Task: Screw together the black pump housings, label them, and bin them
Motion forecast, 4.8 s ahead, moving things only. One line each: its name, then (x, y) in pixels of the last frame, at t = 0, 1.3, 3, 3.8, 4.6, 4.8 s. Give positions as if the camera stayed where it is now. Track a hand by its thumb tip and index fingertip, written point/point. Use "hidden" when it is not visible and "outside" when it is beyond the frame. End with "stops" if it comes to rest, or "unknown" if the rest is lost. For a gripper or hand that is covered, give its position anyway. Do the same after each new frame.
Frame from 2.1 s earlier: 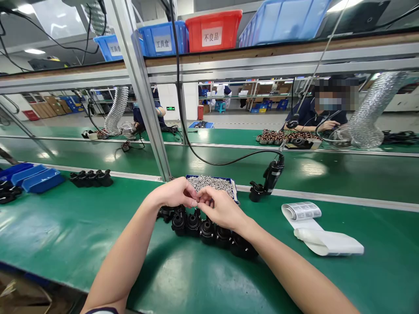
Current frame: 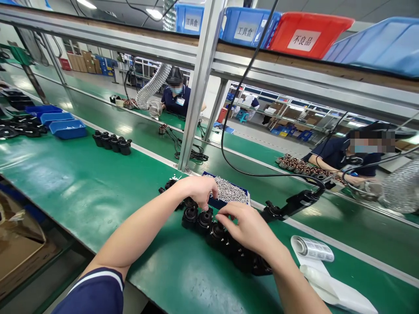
left hand: (201, 210)/(215, 199) (198, 223)/(217, 204) (246, 192)/(241, 193) (197, 185)/(194, 174) (189, 199)/(200, 195) (188, 199)/(200, 195)
right hand: (218, 215)/(218, 220) (231, 202)/(233, 196) (246, 186)/(239, 184) (208, 189)/(204, 193) (203, 205)/(204, 210) (204, 206)/(201, 211)

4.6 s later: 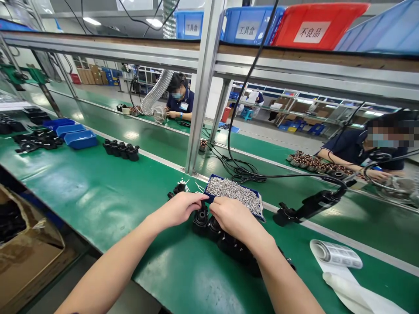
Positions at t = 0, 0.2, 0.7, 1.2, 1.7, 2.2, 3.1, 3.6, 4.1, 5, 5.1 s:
black electric screwdriver: (318, 203) (318, 203) (318, 203) (318, 203) (318, 203) (318, 203) (318, 203) (318, 203) (318, 203) outside outside
black pump housing: (286, 263) (286, 263) (286, 263) (286, 263) (286, 263) (286, 263) (286, 263) (286, 263) (286, 263) (305, 255) (308, 256)
left hand: (198, 204)/(210, 199) (198, 204)/(210, 199) (199, 202)/(207, 200) (197, 199)/(202, 198) (198, 197)/(201, 197) (200, 198)/(203, 198) (196, 195)/(203, 196) (198, 196)/(203, 196) (252, 247)/(260, 242) (316, 266)/(300, 237) (318, 266)/(304, 247)
right hand: (214, 209)/(215, 215) (214, 210)/(211, 216) (205, 217)/(198, 211) (212, 221)/(200, 206) (233, 206)/(228, 194) (256, 204)/(258, 210) (202, 216)/(198, 217) (204, 220)/(201, 209) (313, 206)/(337, 190) outside outside

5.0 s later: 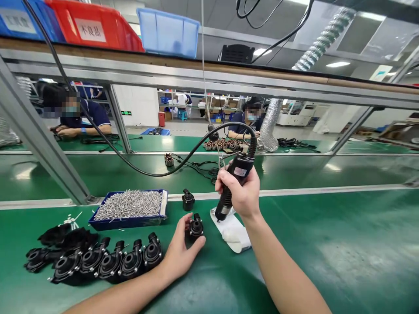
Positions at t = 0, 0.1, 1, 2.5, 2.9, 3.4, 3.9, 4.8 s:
black electric screwdriver: (233, 185) (227, 185) (214, 190) (207, 199) (205, 200) (216, 191) (208, 193) (218, 191)
left hand: (200, 234)/(193, 214) (199, 234)/(195, 221) (203, 235)/(198, 227) (206, 238)/(201, 227) (206, 237)/(200, 225) (205, 242)/(201, 227) (206, 242)/(199, 226) (201, 232)/(194, 221)
right hand: (221, 170)/(230, 170) (214, 172)/(224, 171) (198, 182)/(211, 182) (188, 195)/(198, 189) (184, 200)/(194, 196) (201, 181)/(212, 177) (193, 187)/(204, 182) (202, 182)/(212, 179)

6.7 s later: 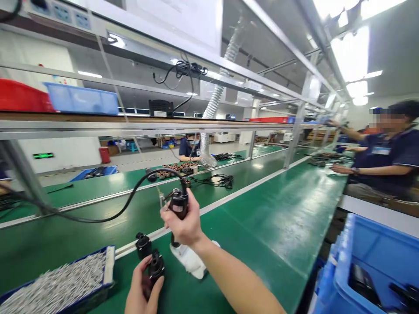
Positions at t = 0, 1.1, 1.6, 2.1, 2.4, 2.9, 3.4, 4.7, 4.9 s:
black electric screwdriver: (178, 214) (168, 220) (163, 221) (163, 221) (161, 222) (160, 222) (156, 225) (145, 238) (141, 240)
black pump housing: (156, 268) (166, 248) stops
left hand: (159, 271)/(151, 258) (155, 286)/(150, 265) (159, 285)/(157, 272) (159, 284)/(156, 273) (159, 284)/(156, 274) (159, 283)/(156, 275) (159, 282)/(154, 276) (161, 286)/(159, 277) (162, 286)/(159, 276)
right hand: (159, 212)/(173, 204) (152, 216)/(163, 211) (149, 219)/(160, 212) (149, 218)/(160, 211) (146, 219)/(159, 212) (146, 221)/(157, 212) (142, 225)/(152, 217) (127, 238)/(141, 227) (125, 239)/(139, 229)

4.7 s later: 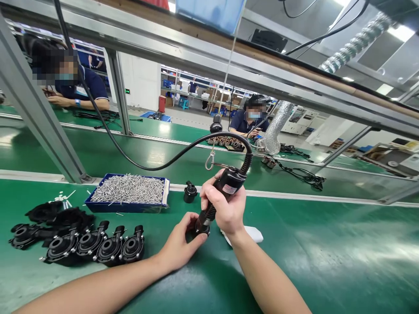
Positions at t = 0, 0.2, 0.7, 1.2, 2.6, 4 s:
right hand: (207, 186)/(216, 181) (204, 186)/(214, 182) (204, 187)/(215, 181) (202, 196)/(210, 193) (215, 179)/(224, 176) (208, 179)/(216, 178)

